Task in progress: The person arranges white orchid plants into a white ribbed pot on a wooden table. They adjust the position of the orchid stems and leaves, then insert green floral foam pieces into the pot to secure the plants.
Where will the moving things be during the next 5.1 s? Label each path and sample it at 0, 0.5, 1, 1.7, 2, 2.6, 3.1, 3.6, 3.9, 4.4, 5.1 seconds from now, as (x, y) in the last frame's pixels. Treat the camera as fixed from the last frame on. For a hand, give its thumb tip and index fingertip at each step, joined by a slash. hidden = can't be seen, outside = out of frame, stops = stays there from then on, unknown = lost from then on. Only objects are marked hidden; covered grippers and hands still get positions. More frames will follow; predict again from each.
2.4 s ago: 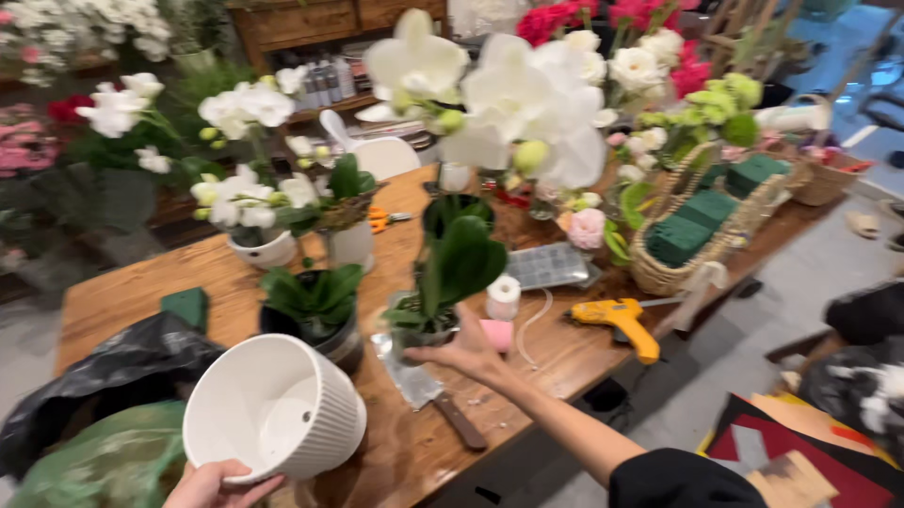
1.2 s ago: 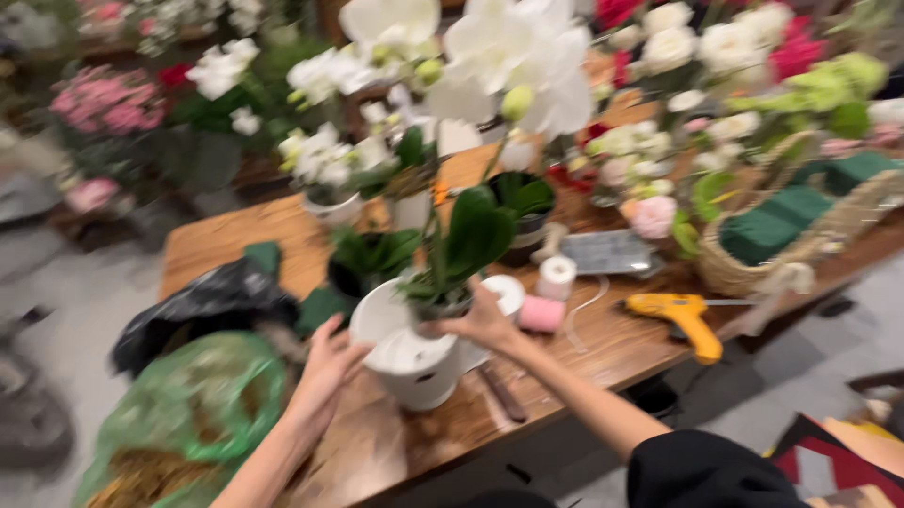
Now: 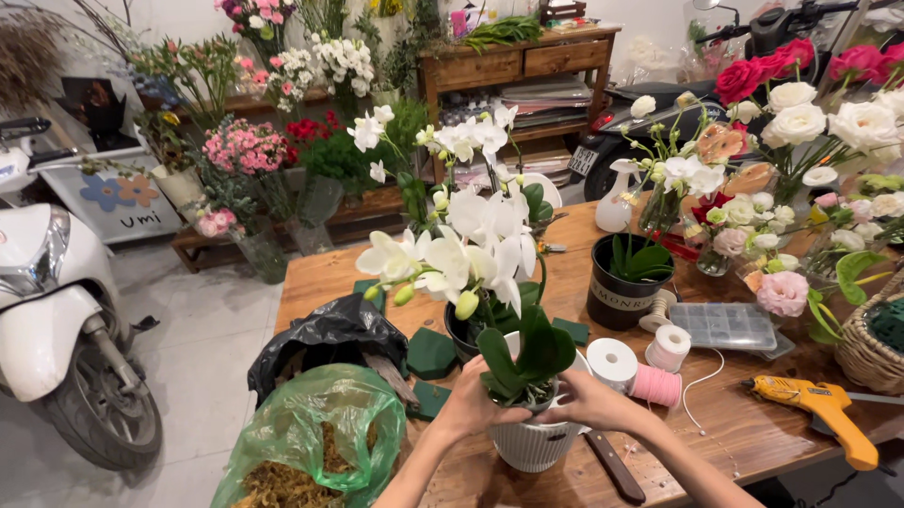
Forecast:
white orchid plant with arching stems: (506, 332) (503, 356) (469, 367) (498, 344) (508, 337) (486, 334) (487, 350) (435, 337) (431, 356) (457, 360) (475, 354)
upright white orchid plant: (473, 198) (473, 198) (505, 261) (484, 203) (473, 211) (550, 206) (599, 284) (604, 318) (572, 329) (556, 333) (571, 329)
left hand: (536, 417)/(524, 380) (531, 424)/(517, 381) (525, 413)/(500, 362) (534, 413)/(510, 368) (534, 408)/(514, 396) (530, 402)/(519, 344) (532, 421)/(526, 354) (482, 421)/(485, 355) (480, 443)/(488, 390) (516, 434)/(520, 383) (528, 429)/(523, 364)
right hand: (541, 424)/(531, 383) (549, 298)/(541, 297) (504, 270)/(510, 256) (488, 272)/(470, 260) (506, 274)/(477, 252) (514, 164)/(520, 167) (574, 221)/(579, 231) (570, 247)/(573, 252) (535, 271)/(538, 271) (517, 297)/(519, 301) (521, 306)/(516, 308)

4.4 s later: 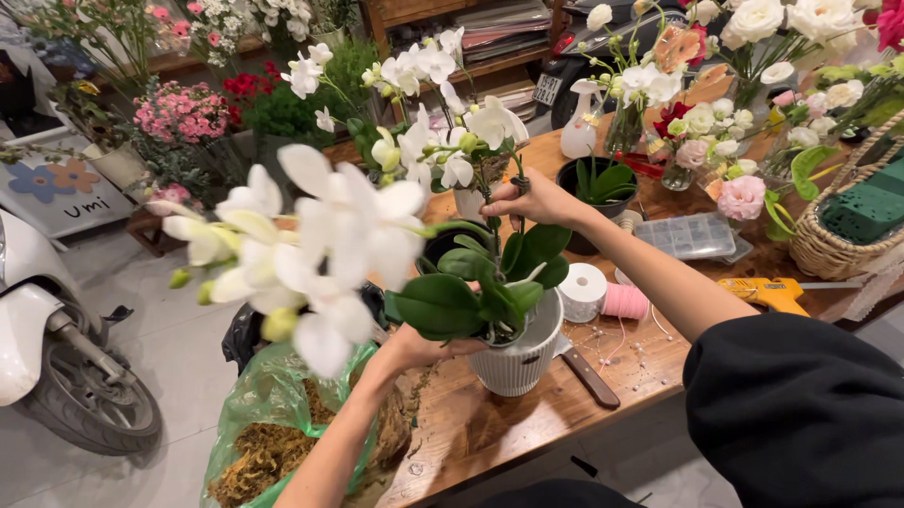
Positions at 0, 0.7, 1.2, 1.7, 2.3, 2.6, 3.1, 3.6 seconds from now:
white orchid plant with arching stems: (424, 289) (444, 283) (520, 265) (537, 285) (537, 280) (495, 271) (500, 279) (512, 277)
upright white orchid plant: (501, 233) (516, 240) (472, 177) (491, 212) (483, 237) (521, 241) (498, 181) (458, 192)
left hand: (489, 351)/(489, 303) (501, 346)/(492, 288) (496, 344)/(492, 315) (492, 345)/(496, 313) (488, 347)/(497, 300) (492, 338)/(480, 294) (501, 324)/(490, 294) (503, 341)/(492, 297)
right hand: (477, 220)/(480, 224) (483, 230)/(479, 233) (511, 222)/(499, 221) (565, 266)/(547, 270) (505, 339)/(526, 358) (503, 336)/(526, 346) (520, 348)/(525, 338) (519, 336)/(512, 316)

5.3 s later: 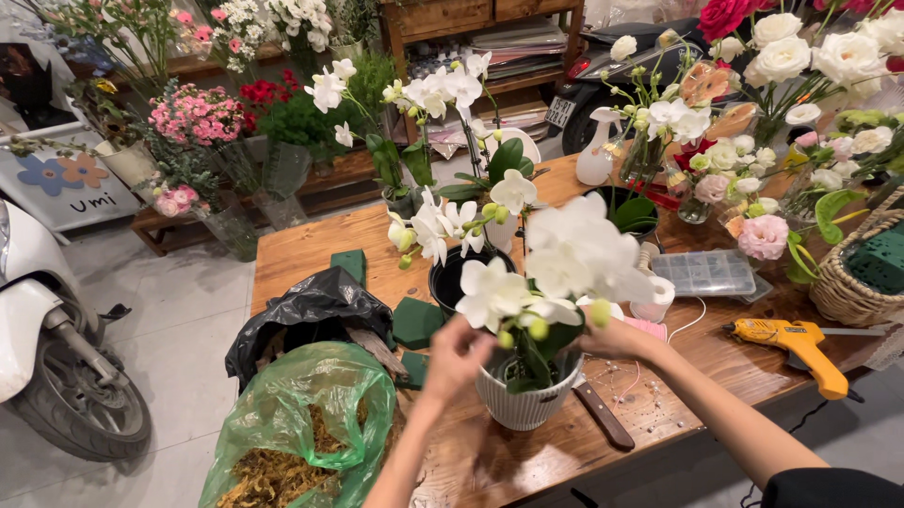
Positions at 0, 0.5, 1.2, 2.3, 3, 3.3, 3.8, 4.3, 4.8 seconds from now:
white orchid plant with arching stems: (540, 317) (537, 310) (557, 310) (515, 320) (536, 341) (526, 338) (532, 325) (530, 322) (536, 302)
upright white orchid plant: (487, 240) (489, 238) (504, 260) (492, 225) (511, 248) (504, 247) (491, 238) stops
left hand: (502, 341)/(502, 329) (491, 306)/(506, 282) (516, 292)/(503, 270) (510, 279)/(506, 267) (521, 289)/(516, 277) (521, 287)/(514, 271) (483, 307)/(478, 274) (518, 372)/(513, 340) (497, 354)/(508, 332)
right hand: (566, 363)/(555, 337) (557, 372)/(543, 340) (573, 359)/(554, 346) (544, 362)/(540, 328) (559, 323)/(561, 322) (564, 329)/(577, 333) (541, 371)/(533, 339) (552, 356)/(537, 338) (528, 340)/(528, 325)

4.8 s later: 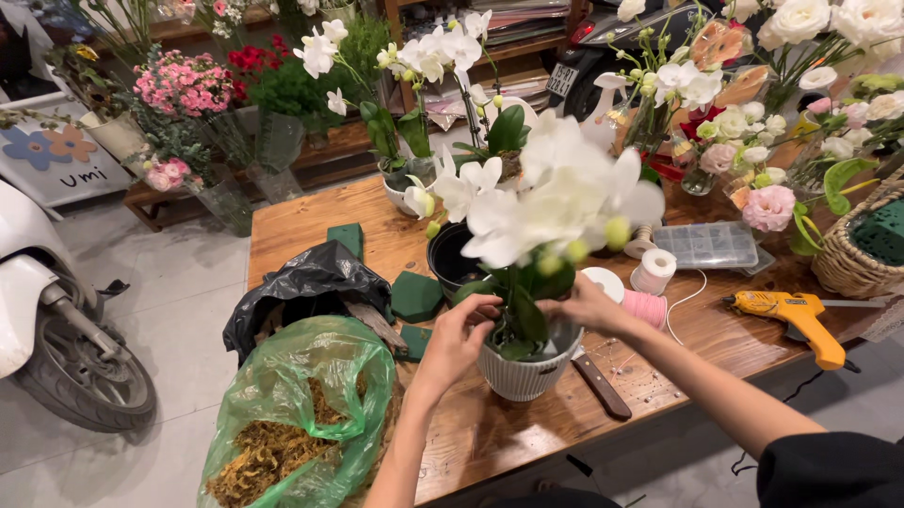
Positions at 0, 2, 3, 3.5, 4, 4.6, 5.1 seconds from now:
white orchid plant with arching stems: (534, 275) (521, 304) (496, 301) stops
white orchid plant with green buds: (671, 106) (671, 106) (654, 147) (644, 146) (690, 114) (817, 188) (812, 228)
left hand: (494, 327)/(505, 305) (482, 327)/(469, 327) unknown
right hand: (525, 313)/(526, 298) (547, 349)/(533, 315) (636, 155)/(643, 153) (621, 157)/(614, 163) (666, 112)/(662, 125) (720, 171)/(698, 197) (708, 202)/(660, 205)

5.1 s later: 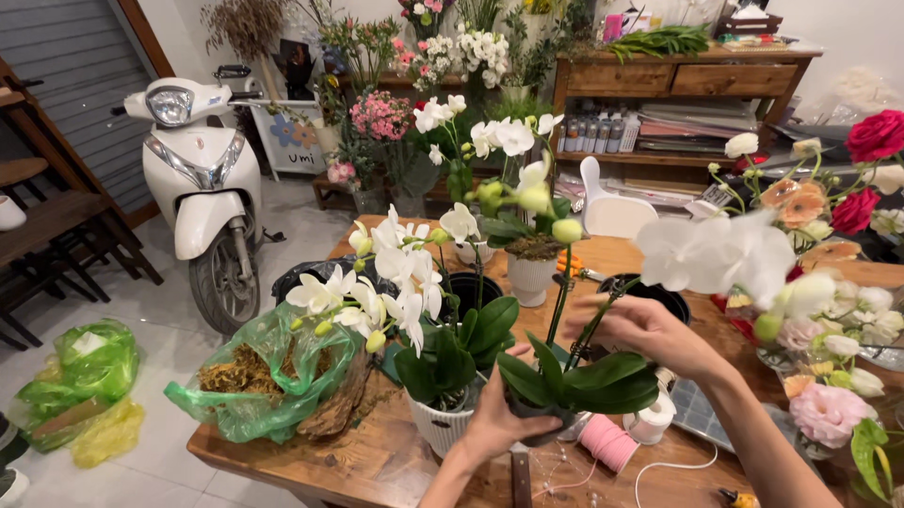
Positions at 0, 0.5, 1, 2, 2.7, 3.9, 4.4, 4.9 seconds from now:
white ribbed pot: (445, 419) (445, 419) (445, 419) (430, 395) (435, 399) (407, 404) stops
white orchid plant with arching stems: (417, 346) (417, 346) (417, 346) (417, 346) (417, 346) (417, 346) (433, 326) (442, 333)
white orchid plant with green buds: (579, 353) (569, 349) (540, 320) (515, 334) (519, 334) (501, 330) (502, 330) (519, 336)
left hand: (561, 427)/(531, 351) (548, 408)/(530, 337) (458, 431)/(467, 388) (472, 432)/(470, 432) (473, 432)/(479, 432) (401, 406)/(417, 410) (395, 380)/(406, 363) (407, 384)/(418, 378)
right hand: (607, 324)/(576, 312) (540, 429)/(545, 388) (501, 380)/(517, 355) (477, 361)/(507, 368) (493, 383)/(500, 375) (486, 397)/(497, 387) (481, 396)/(494, 376) (487, 393)/(512, 366)

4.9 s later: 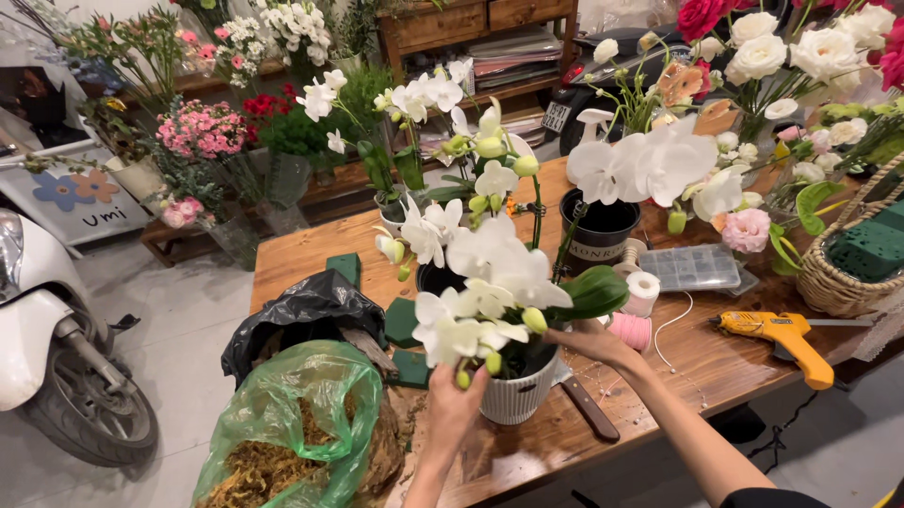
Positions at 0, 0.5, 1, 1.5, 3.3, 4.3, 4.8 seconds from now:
white ribbed pot: (511, 389) (511, 389) (511, 389) (511, 389) (496, 389) (530, 380) (534, 381)
white orchid plant with green buds: (572, 268) (574, 272) (596, 271) (641, 229) (577, 250) (511, 254) (521, 263)
left hand: (490, 367)/(487, 358) (466, 339)/(466, 331) (466, 308)/(457, 275) (474, 310)/(471, 289) (568, 382)/(563, 364) (524, 371)/(522, 384) (519, 368)/(518, 383)
right hand: (542, 338)/(542, 307) (544, 338)/(542, 310) (533, 340)/(544, 317) (577, 294)/(593, 275) (542, 332)/(538, 318) (546, 338)/(510, 295) (547, 341)/(523, 307)

